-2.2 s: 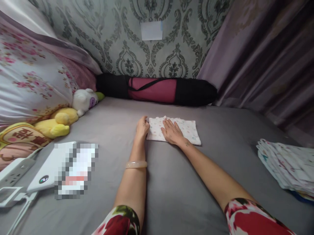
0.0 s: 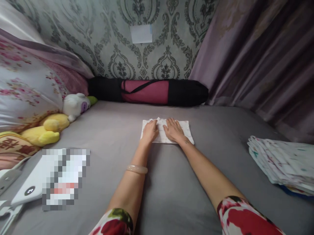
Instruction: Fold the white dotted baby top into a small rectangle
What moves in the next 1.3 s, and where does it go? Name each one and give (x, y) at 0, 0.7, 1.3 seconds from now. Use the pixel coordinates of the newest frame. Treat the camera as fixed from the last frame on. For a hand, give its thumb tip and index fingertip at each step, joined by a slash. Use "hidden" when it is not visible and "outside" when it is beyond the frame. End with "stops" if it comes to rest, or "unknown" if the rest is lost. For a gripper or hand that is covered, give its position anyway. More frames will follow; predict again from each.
right hand: (164, 126)/(167, 120) (167, 128)/(170, 121) (176, 127)/(179, 121)

